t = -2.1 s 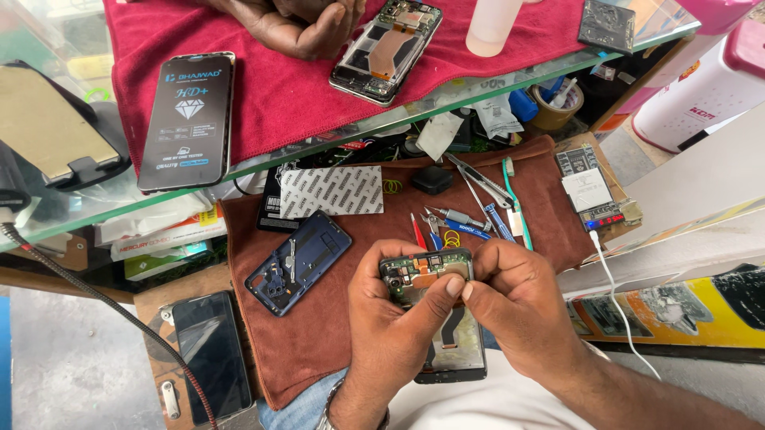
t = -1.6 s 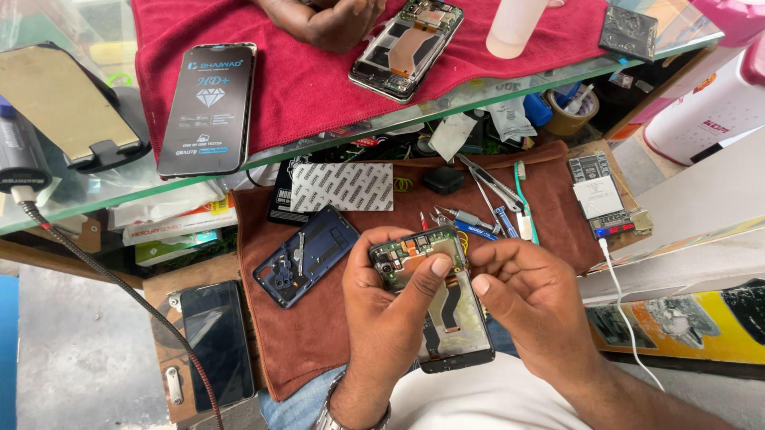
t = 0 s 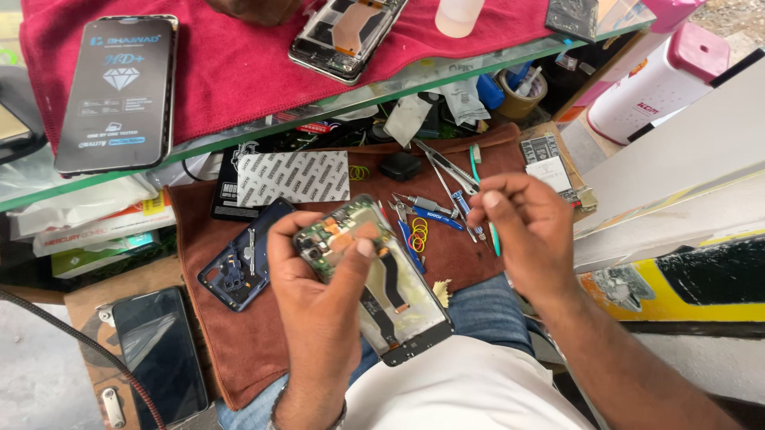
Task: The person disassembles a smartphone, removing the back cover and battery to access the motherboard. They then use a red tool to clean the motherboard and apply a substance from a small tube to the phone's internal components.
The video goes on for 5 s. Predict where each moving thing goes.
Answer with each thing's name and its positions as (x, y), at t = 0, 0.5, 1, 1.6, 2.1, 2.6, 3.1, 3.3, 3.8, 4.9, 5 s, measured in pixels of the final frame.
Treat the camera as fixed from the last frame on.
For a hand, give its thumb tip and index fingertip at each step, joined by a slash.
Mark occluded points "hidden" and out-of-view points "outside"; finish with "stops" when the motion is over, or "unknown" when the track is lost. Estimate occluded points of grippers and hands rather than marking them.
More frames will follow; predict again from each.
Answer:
opened smartphone with black ribbon cables: (373, 281) (355, 269) (339, 271) (366, 280) (385, 291) (397, 294) (398, 297) (399, 298) stops
red tweezers: (380, 216) (380, 216) (380, 216) (373, 213) (459, 244) hidden hidden hidden hidden hidden hidden
thin metal pry tool: (501, 257) (457, 200) (447, 189) stops
left hand: (362, 243)/(324, 219) (332, 228)/(319, 221) (307, 232)/(283, 218) (344, 240)/(309, 214) (377, 260)/(356, 243) (394, 263)/(370, 244) (397, 267)/(378, 246) (405, 272)/(376, 246) (403, 269)/(367, 254) (401, 273)/(356, 274) (400, 273)/(356, 275)
right hand: (488, 205)/(482, 194) (477, 225)/(477, 218) (423, 248)/(422, 239) (407, 217)/(412, 202) (510, 219)/(488, 207) (491, 236)/(491, 213) (483, 229)/(483, 214) (481, 227)/(480, 208) (474, 240)/(475, 222) (464, 279)/(477, 255) (456, 282)/(473, 257)

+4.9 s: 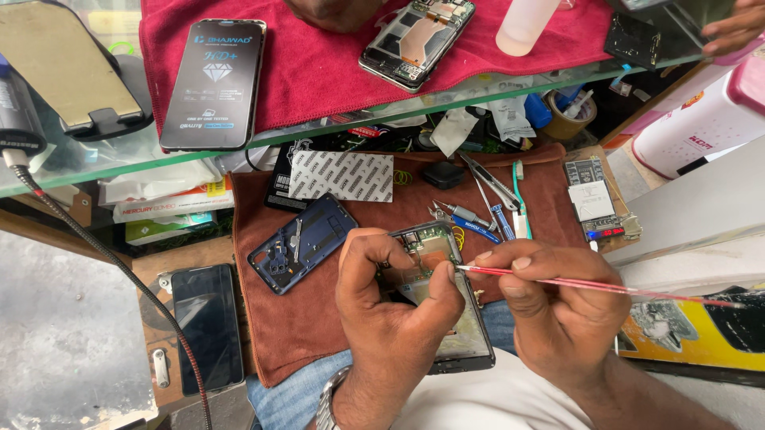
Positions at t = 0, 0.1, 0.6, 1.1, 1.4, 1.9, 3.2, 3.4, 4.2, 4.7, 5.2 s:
opened smartphone with black ribbon cables: (445, 300) (443, 299) (445, 288) (448, 294) (447, 299) (472, 274) (402, 258) (396, 265) (353, 245) (352, 256) (305, 248)
red tweezers: (594, 285) (594, 306) (610, 218) (563, 229) (556, 247) (600, 278) (507, 230) (457, 230) (462, 238) (459, 223) (434, 239)
left hand: (448, 271)/(407, 267) (447, 271)/(406, 268) (444, 274)/(414, 245) (442, 264)/(417, 248) (445, 274)/(414, 259) (439, 266)/(420, 195) (380, 214)/(364, 193) (393, 220)/(371, 202) (322, 213)/(324, 187) (320, 227)/(312, 198) (276, 208)/(259, 201)
right hand: (510, 283)/(526, 261) (502, 286)/(523, 263) (576, 225)/(564, 215) (530, 236)/(520, 227) (506, 260)/(491, 245) (513, 255)/(499, 237) (484, 236)/(483, 207) (458, 256)/(455, 247) (494, 216)/(498, 220) (471, 246)/(474, 234) (444, 254)/(445, 245)

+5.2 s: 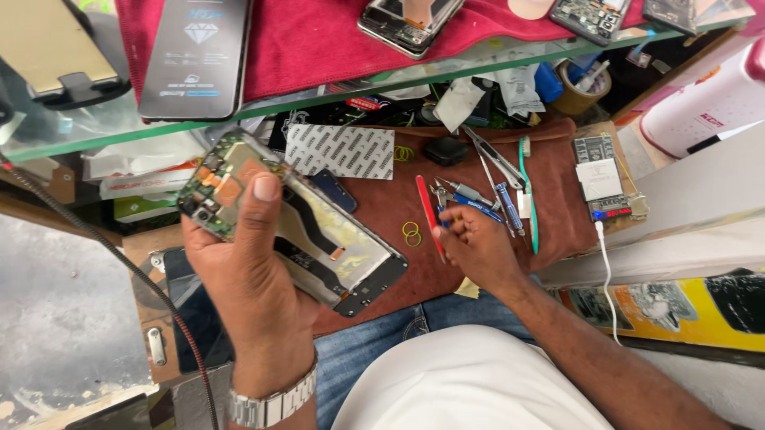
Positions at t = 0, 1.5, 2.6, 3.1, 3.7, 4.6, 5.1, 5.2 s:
opened smartphone with black ribbon cables: (293, 222) outside (185, 253) (332, 262) (349, 261) (390, 261) (423, 278) (427, 284)
red tweezers: (430, 217) (412, 198) stops
left hand: (260, 178)/(242, 171) outside (19, 250)/(95, 194) (221, 211)/(273, 175) (262, 202)/(302, 168) (368, 210)/(378, 184) (434, 246)/(419, 185) (440, 256)/(430, 191)
right hand: (440, 233)/(440, 224) (372, 265)/(360, 239) (286, 257)/(271, 233) (335, 246)/(321, 225) (352, 253)/(338, 230) (461, 226)/(453, 217) (520, 197)/(517, 188) (511, 204)/(519, 181)

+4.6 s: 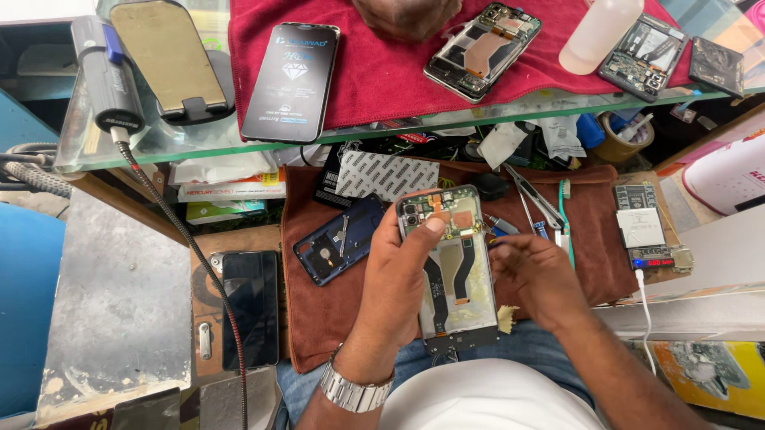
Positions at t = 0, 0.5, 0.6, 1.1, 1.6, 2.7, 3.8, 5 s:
opened smartphone with black ribbon cables: (448, 270) (476, 290) (478, 297) (482, 304) (483, 304) (485, 306) (490, 307) (408, 307)
small blue camera cover plate: hidden (550, 207) (563, 200) (506, 255) (510, 253) (504, 248) (507, 259) (431, 266)
left hand: (435, 221)/(442, 201) (490, 261)/(478, 206) (494, 271)/(488, 213) (504, 282)/(511, 231) (504, 271)/(513, 235) (488, 243)/(515, 244) (499, 256)/(514, 256) (441, 279)/(424, 259)
right hand: (505, 253)/(497, 244) (571, 229)/(567, 220) (562, 233)/(571, 213) (527, 266)/(527, 240) (511, 271)/(527, 243) (552, 258)/(529, 237) (547, 268)/(525, 259) (515, 240)/(522, 233)

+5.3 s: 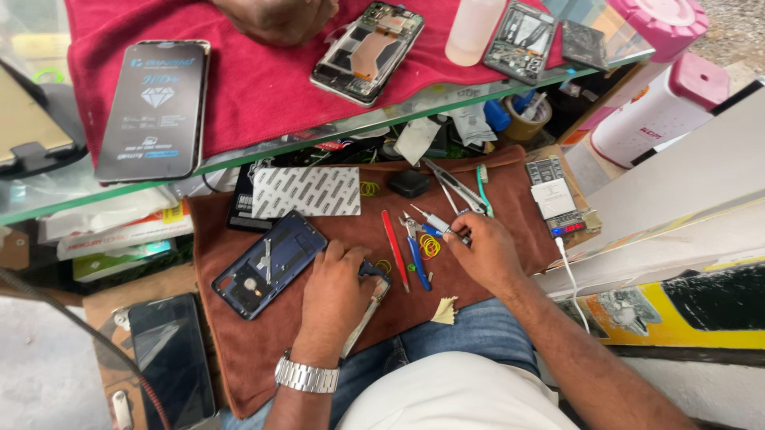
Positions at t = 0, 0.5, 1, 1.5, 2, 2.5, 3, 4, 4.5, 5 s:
silver precision screwdriver: (441, 226) (447, 222) (482, 219) (420, 243) (406, 253) (386, 270) (367, 277) (371, 280) (367, 278) (385, 255)
left hand: (375, 280)/(367, 252) (240, 260)/(236, 259) (269, 270)/(270, 271) (346, 261)/(341, 261) (363, 270)/(363, 270) (372, 283)/(373, 269) (269, 261)/(269, 262) (266, 260)/(264, 257) (275, 267)/(274, 268) (351, 268)/(351, 269)
right hand: (447, 235)/(456, 232) (459, 237)/(462, 221) (495, 203)/(496, 208) (429, 234)/(439, 220) (409, 250)/(417, 236) (388, 271)/(401, 263) (376, 264)/(367, 252) (375, 275)/(367, 249) (380, 278)/(361, 260) (387, 250)/(382, 237)

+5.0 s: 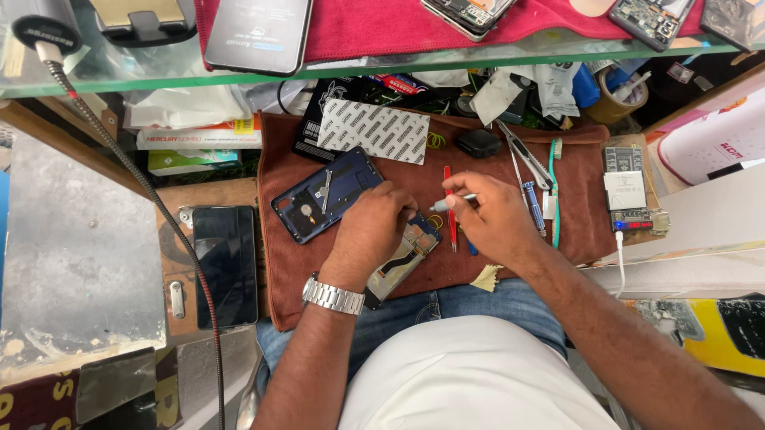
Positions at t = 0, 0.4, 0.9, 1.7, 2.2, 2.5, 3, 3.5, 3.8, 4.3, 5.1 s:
small blue camera cover plate: (427, 228) (427, 228) (427, 224) (409, 224) (409, 224) (409, 224) (409, 224) (422, 225) (429, 226) (442, 227) (452, 227)
silver precision screwdriver: (449, 203) (453, 203) (420, 206) hidden hidden hidden hidden hidden hidden (439, 206) (455, 208)
left hand: (408, 211)/(408, 211) (411, 213)/(410, 211) (396, 219)/(406, 212) (373, 209)/(377, 203) (332, 201)/(333, 196) (334, 195)/(334, 195) (386, 203)/(376, 201) (394, 215)/(388, 211) (394, 214)/(389, 207) (413, 219)/(410, 213) (424, 220)/(422, 215)
right hand: (450, 200)/(446, 186) (457, 201)/(451, 187) (429, 208)/(415, 195) (413, 215)/(402, 192) (412, 209)/(404, 189) (411, 211)/(400, 181) (403, 207)/(401, 182) (401, 206)/(398, 185) (401, 208)/(398, 190) (443, 200)/(440, 185) (455, 207)/(454, 188)

